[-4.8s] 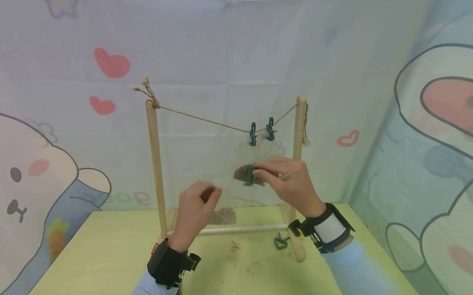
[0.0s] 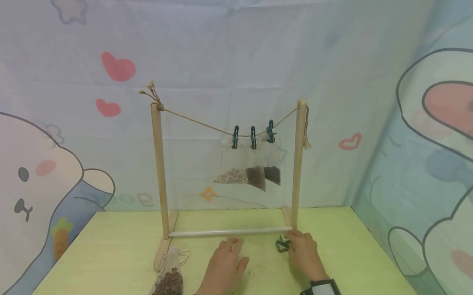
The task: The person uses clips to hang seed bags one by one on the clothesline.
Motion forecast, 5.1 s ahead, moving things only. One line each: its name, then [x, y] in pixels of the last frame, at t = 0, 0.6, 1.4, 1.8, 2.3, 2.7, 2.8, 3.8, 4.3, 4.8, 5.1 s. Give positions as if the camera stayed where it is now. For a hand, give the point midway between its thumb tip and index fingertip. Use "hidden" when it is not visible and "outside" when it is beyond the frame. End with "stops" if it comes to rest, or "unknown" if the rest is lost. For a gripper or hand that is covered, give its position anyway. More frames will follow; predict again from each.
green clip: [282, 244] [285, 251] [263, 247] [247, 251] [244, 245] [247, 246] [247, 246] [260, 247] [260, 253] [260, 253] [258, 249]
mesh bag of reddish-brown seeds: [169, 277] [169, 277] [169, 277] [169, 277] [169, 277] [169, 277] [169, 277] [177, 282] [177, 281] [181, 279] [180, 276]
left hand: [251, 240] [255, 244] [254, 241] [255, 242] [253, 238] [258, 239] [258, 240] [188, 242] [188, 251] [191, 254] [194, 250]
right hand: [290, 234] [292, 243] [274, 241] [260, 243] [258, 232] [259, 234] [259, 234] [264, 235] stops

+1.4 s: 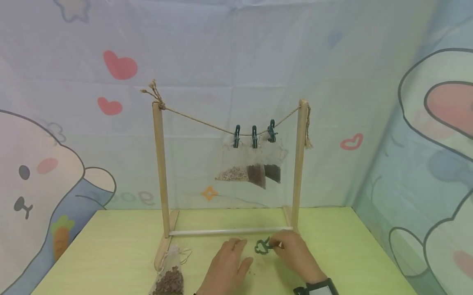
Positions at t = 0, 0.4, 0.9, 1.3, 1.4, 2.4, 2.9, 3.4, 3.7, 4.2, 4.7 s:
green clip: [263, 247] [247, 250] [245, 245] [248, 245] [248, 246] [260, 247] [261, 252] [260, 252] [258, 248] [250, 230] [240, 192]
mesh bag of reddish-brown seeds: [170, 276] [170, 276] [170, 276] [170, 276] [170, 276] [177, 280] [178, 280] [181, 278] [181, 275] [196, 247] [206, 219]
left hand: [255, 240] [255, 241] [253, 237] [259, 238] [259, 239] [188, 241] [188, 250] [192, 252] [195, 249] [202, 228] [213, 198]
right hand: [275, 240] [261, 242] [258, 232] [259, 233] [260, 234] [264, 234] [266, 235] [265, 235] [264, 233] [259, 220] [252, 186]

